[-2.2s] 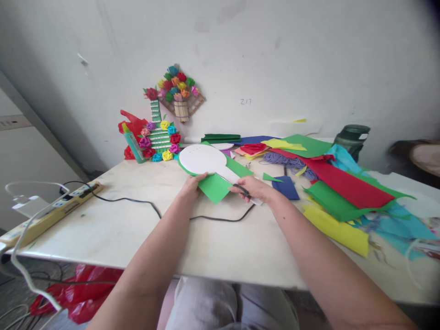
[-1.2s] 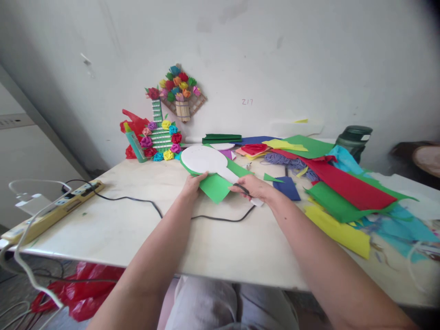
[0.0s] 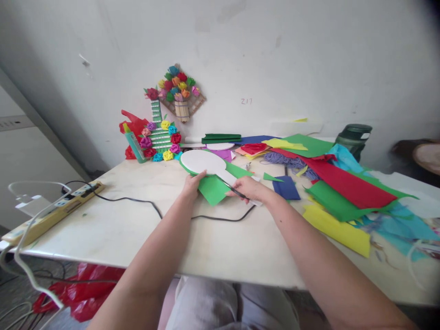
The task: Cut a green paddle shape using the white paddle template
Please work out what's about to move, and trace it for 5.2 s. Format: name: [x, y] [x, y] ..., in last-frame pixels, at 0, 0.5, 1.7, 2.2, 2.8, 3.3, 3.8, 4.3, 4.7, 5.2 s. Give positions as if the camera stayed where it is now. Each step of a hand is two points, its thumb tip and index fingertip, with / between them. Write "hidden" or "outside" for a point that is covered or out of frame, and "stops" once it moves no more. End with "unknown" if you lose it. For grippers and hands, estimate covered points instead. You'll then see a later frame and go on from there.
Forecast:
white paddle template: [208, 164] [208, 164] [207, 163] [208, 161] [196, 154] [198, 154] [191, 151] [193, 152] [197, 151] [207, 153]
green paper sheet: [214, 171] [214, 171] [213, 171] [213, 169] [203, 162] [204, 161] [198, 157] [201, 157] [206, 146] [216, 150]
black-handled scissors: [232, 190] [231, 189] [224, 189] [223, 188] [229, 185] [267, 176] [266, 183] stops
green paper offcut: hidden hidden hidden hidden hidden hidden hidden [215, 179] [268, 141] [326, 185]
left hand: [207, 172]/[205, 169] [208, 172]/[204, 169] [207, 171]/[204, 169] [207, 171]/[204, 168] [197, 167]/[193, 164] [196, 167]/[192, 163] [194, 165]/[191, 162] [193, 165]/[199, 165] [199, 166]/[200, 166] [203, 168]/[206, 168]
right hand: [224, 194]/[233, 195] [224, 196]/[231, 197] [222, 196]/[230, 193] [221, 194]/[228, 190] [223, 191]/[228, 188] [263, 182]/[268, 182] [231, 181]/[234, 189] [227, 186]/[233, 187] [272, 156]/[275, 162] [256, 163]/[254, 168]

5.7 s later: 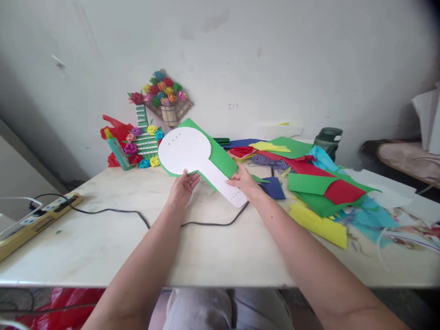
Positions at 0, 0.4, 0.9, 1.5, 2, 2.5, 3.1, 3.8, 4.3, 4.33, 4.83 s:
white paddle template: [191, 156] [185, 155] [181, 160] [181, 163] [179, 162] [175, 162] [178, 162] [183, 164] [184, 165] [184, 165] [189, 165]
green paper sheet: [200, 153] [194, 150] [190, 157] [190, 160] [187, 159] [184, 158] [186, 158] [191, 159] [192, 161] [192, 161] [198, 161]
black-handled scissors: [253, 186] [253, 186] [249, 182] [252, 180] [243, 172] [231, 184] [225, 190] stops
left hand: [187, 171]/[188, 172] [205, 176]/[204, 173] [200, 176]/[199, 174] [198, 178]/[198, 175] [197, 177]/[196, 174] [194, 176]/[192, 173] [195, 176]/[194, 173] [198, 177]/[197, 173] [197, 177]/[197, 173] [197, 177]/[197, 173] [201, 179]/[202, 175]
right hand: [225, 181]/[235, 165] [218, 184]/[232, 162] [250, 177]/[249, 176] [256, 185]/[255, 182] [242, 177]/[242, 174] [225, 183]/[231, 187] [219, 189]/[224, 193] [217, 192]/[221, 195] [214, 193]/[220, 193] [214, 193]/[220, 193] [216, 191]/[223, 196]

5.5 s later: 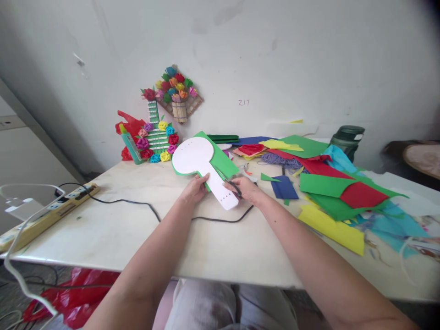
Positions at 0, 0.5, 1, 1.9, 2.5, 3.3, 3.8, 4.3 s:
white paddle template: [198, 162] [201, 162] [201, 163] [202, 162] [196, 158] [212, 161] [223, 164] [225, 167]
green paper sheet: [207, 159] [210, 158] [210, 159] [211, 159] [207, 156] [222, 162] [232, 170] [234, 174]
black-handled scissors: [231, 184] [230, 184] [231, 184] [231, 184] [248, 168] [249, 170] [257, 172] hidden
left hand: [210, 175]/[211, 171] [212, 177]/[213, 173] [212, 177]/[213, 173] [211, 177]/[213, 172] [204, 174]/[207, 170] [211, 181]/[216, 174] [213, 187]/[221, 177] [215, 190]/[223, 181]
right hand: [223, 186]/[230, 192] [223, 185]/[230, 191] [221, 185]/[228, 188] [222, 184]/[227, 188] [241, 170]/[244, 169] [241, 167]/[245, 169] [252, 163]/[255, 167] unknown

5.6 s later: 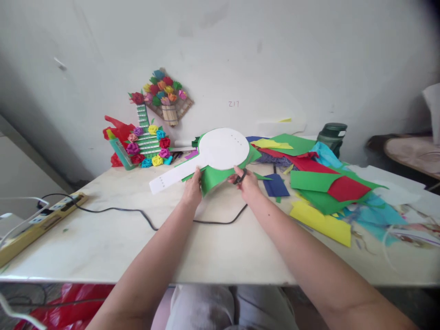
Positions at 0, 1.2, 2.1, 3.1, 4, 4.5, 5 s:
white paddle template: [215, 152] [211, 158] [208, 160] stops
green paper sheet: [221, 165] [217, 170] [214, 172] stops
black-handled scissors: [240, 178] [245, 189] [225, 189] stops
left hand: [197, 167]/[200, 165] [190, 167]/[195, 169] [186, 166]/[190, 173] stops
right hand: [234, 166]/[238, 171] [239, 196]/[243, 196] [221, 194]/[221, 196] [221, 192]/[224, 194] [221, 193]/[223, 193] stops

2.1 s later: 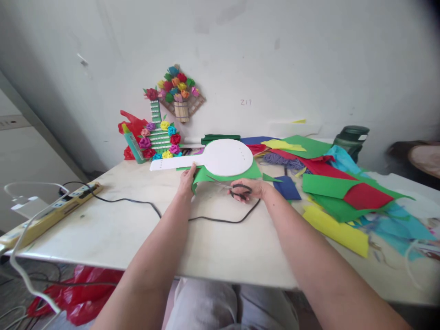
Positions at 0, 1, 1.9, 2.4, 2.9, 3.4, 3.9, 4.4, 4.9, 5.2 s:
right hand: [231, 193]/[230, 195] [231, 191]/[233, 193] [230, 192]/[232, 193] [227, 191]/[231, 193] [227, 190]/[230, 192] [225, 190]/[231, 192] [225, 189]/[229, 190] [223, 188]/[229, 191] stops

